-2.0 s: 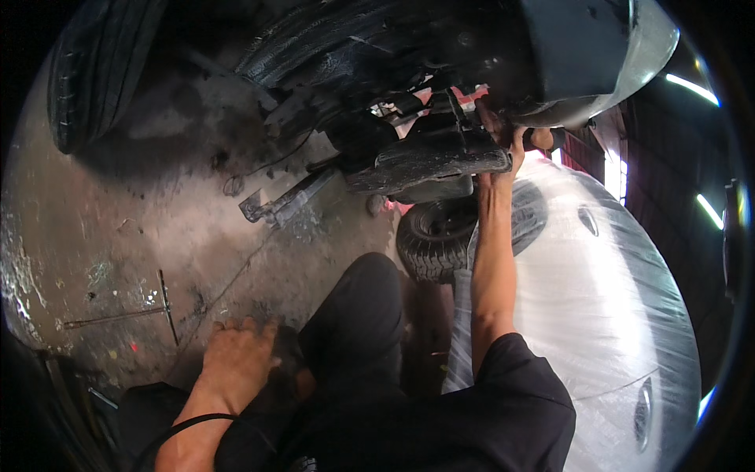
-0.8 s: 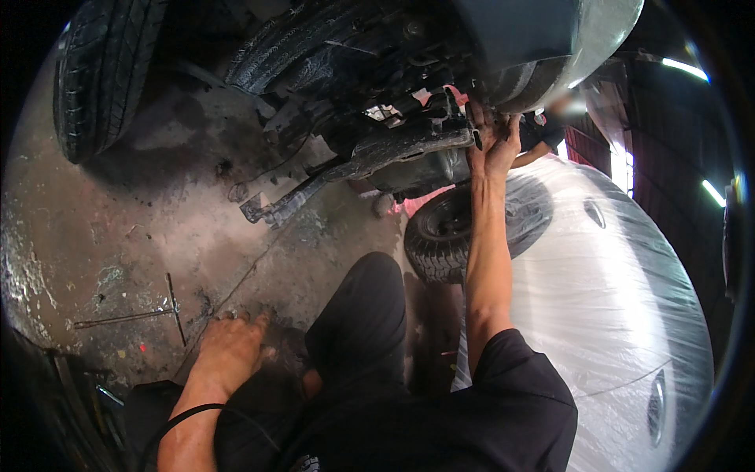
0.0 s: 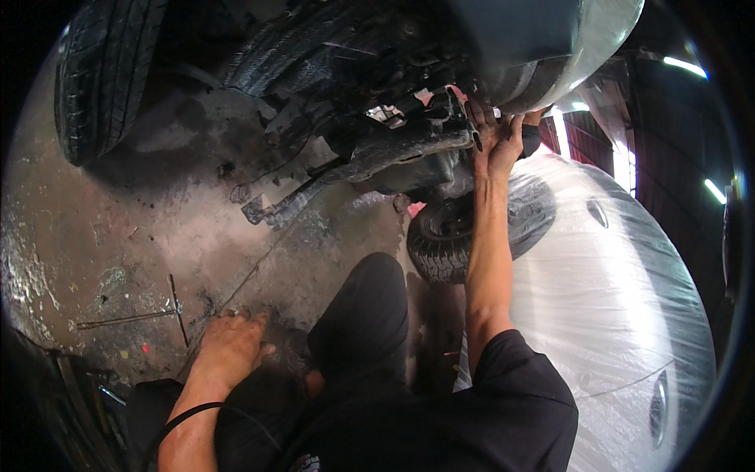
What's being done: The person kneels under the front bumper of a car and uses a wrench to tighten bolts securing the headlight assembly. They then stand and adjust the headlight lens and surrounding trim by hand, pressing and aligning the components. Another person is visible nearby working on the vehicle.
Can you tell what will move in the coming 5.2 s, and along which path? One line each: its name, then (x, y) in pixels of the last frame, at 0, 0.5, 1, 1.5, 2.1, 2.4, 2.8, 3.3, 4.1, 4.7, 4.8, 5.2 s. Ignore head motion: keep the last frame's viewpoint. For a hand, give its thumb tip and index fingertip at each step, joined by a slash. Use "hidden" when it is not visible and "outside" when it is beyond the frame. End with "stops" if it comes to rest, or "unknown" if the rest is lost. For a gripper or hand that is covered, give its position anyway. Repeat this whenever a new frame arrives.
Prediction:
clear car headlight assembly: (596, 41) (602, 37) (607, 36) (608, 33) (595, 37) (561, 40) (519, 26) outside outside outside (518, 3) (541, 29)
right hand: (522, 111)/(502, 91) (524, 113)/(504, 91) (526, 116)/(504, 91) (529, 114)/(505, 89) (525, 113)/(502, 88) (520, 115)/(500, 92) (512, 116)/(495, 93) (501, 113)/(485, 92) (494, 110)/(478, 89) (494, 110)/(480, 87) stops

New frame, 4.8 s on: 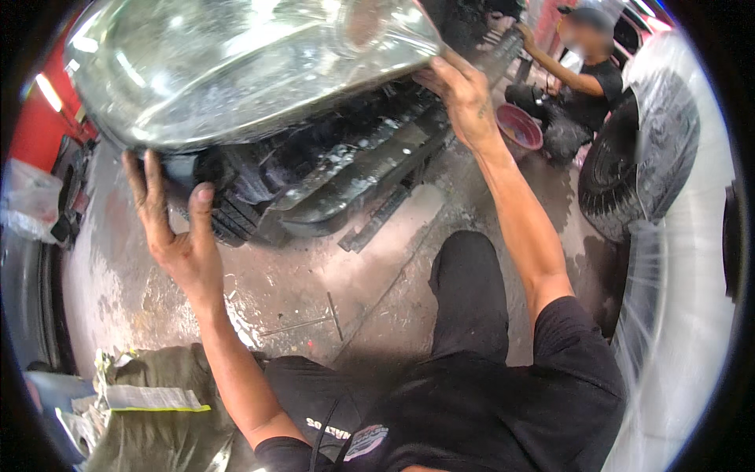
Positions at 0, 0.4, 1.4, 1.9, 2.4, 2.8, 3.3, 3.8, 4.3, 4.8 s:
clear car headlight assembly: (242, 59) (274, 29) (274, 4) (242, 71) outside hidden hidden hidden hidden hidden
left hand: (202, 184)/(154, 152) (183, 187)/(123, 162) (134, 203)/(101, 190) (236, 266)/(232, 249) (282, 234)/(291, 217) (341, 228)/(349, 217) (304, 186)/(319, 165) (405, 109)/(415, 95) (383, 117)/(388, 103) (379, 113)/(376, 83)
right hand: (435, 60)/(420, 43) (417, 63)/(406, 47) (398, 47)/(366, 46) (450, 33)/(415, 30) (419, 67)/(425, 45) (462, 39)/(467, 34) (511, 19)/(513, 33) (506, 13)/(511, 25) (489, 5)/(496, 15) (478, 11)/(486, 17)

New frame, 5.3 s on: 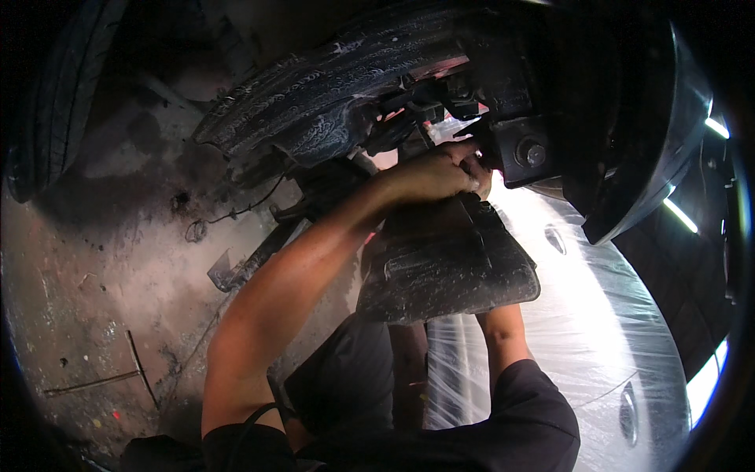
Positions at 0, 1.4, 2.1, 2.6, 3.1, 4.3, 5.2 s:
clear car headlight assembly: (690, 100) (693, 103) (659, 106) (628, 115) (667, 103) (662, 101) (696, 97)
left hand: (471, 190)/(492, 164) (491, 203)/(484, 173) (473, 194)/(470, 159) (470, 191)/(464, 150) (472, 191)/(469, 153) (472, 192)/(474, 189) (460, 189)/(481, 172)
right hand: (459, 129)/(454, 132) (441, 154)/(442, 150) (442, 170)/(448, 154) (447, 163)/(448, 149) (447, 165)/(451, 151) (450, 166)/(449, 156) (467, 150)/(461, 147)

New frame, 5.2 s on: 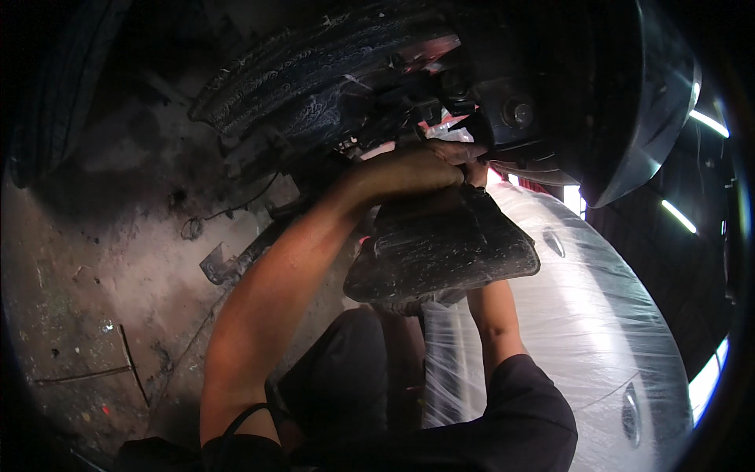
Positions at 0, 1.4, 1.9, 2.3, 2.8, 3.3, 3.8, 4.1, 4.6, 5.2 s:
clear car headlight assembly: (690, 88) (664, 91) (585, 128) (577, 130) (655, 110) (670, 97) (682, 93) (672, 94) (481, 90) outside
left hand: (456, 180)/(477, 165) (451, 184)/(465, 182) (437, 192)/(456, 189) (429, 198)/(448, 197) (448, 176)/(462, 175) (459, 178)/(472, 182) (464, 176)/(477, 176) (456, 176)/(470, 176) (446, 177)/(459, 170) (436, 174)/(425, 136)
right hand: (463, 148)/(458, 146) (452, 167)/(451, 157) (438, 163)/(441, 147) (466, 158)/(460, 140) (446, 161)/(451, 146) (442, 156)/(454, 145) (446, 162)/(455, 149) (444, 159)/(451, 148) (443, 157)/(445, 139) (443, 151)/(457, 126)

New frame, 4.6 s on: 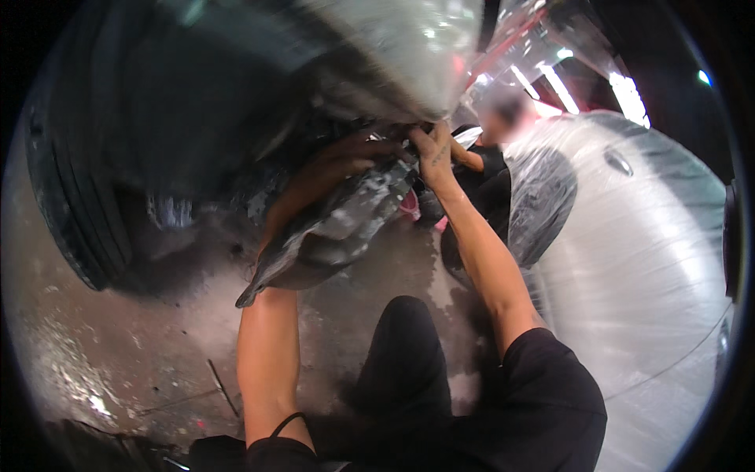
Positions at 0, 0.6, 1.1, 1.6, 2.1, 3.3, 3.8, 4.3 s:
clear car headlight assembly: (407, 47) outside outside outside outside outside outside outside
left hand: (368, 164)/(389, 147) (356, 167)/(357, 130) (238, 271)/(239, 255) unknown
right hand: (409, 131)/(407, 113) (396, 128)/(404, 96) (395, 130)/(398, 101) (436, 125)/(411, 91) (437, 112)/(405, 92) (434, 115)/(405, 96) (435, 111)/(404, 96) (440, 104)/(406, 93)

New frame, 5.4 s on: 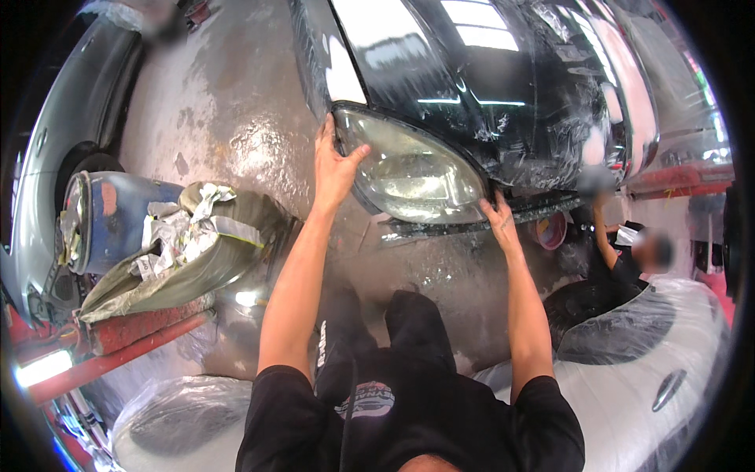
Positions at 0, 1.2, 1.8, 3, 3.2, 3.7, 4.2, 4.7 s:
clear car headlight assembly: (409, 169) (392, 153) (386, 151) (392, 160) (391, 159) (393, 164) (405, 169) (407, 171)
left hand: (369, 148)/(330, 117) (370, 168)/(353, 139) (362, 153)/(355, 123) (356, 140)/(345, 106) (357, 139)/(346, 105) (358, 133)/(340, 104) (352, 123)/(346, 138) (353, 122)/(348, 140)
right hand: (481, 202)/(497, 190) (383, 176)/(385, 146) (380, 180)/(386, 147) (373, 176)/(380, 146) (373, 177)/(381, 145) (387, 182)/(388, 147) (476, 208)/(503, 199) (463, 201)/(493, 191)

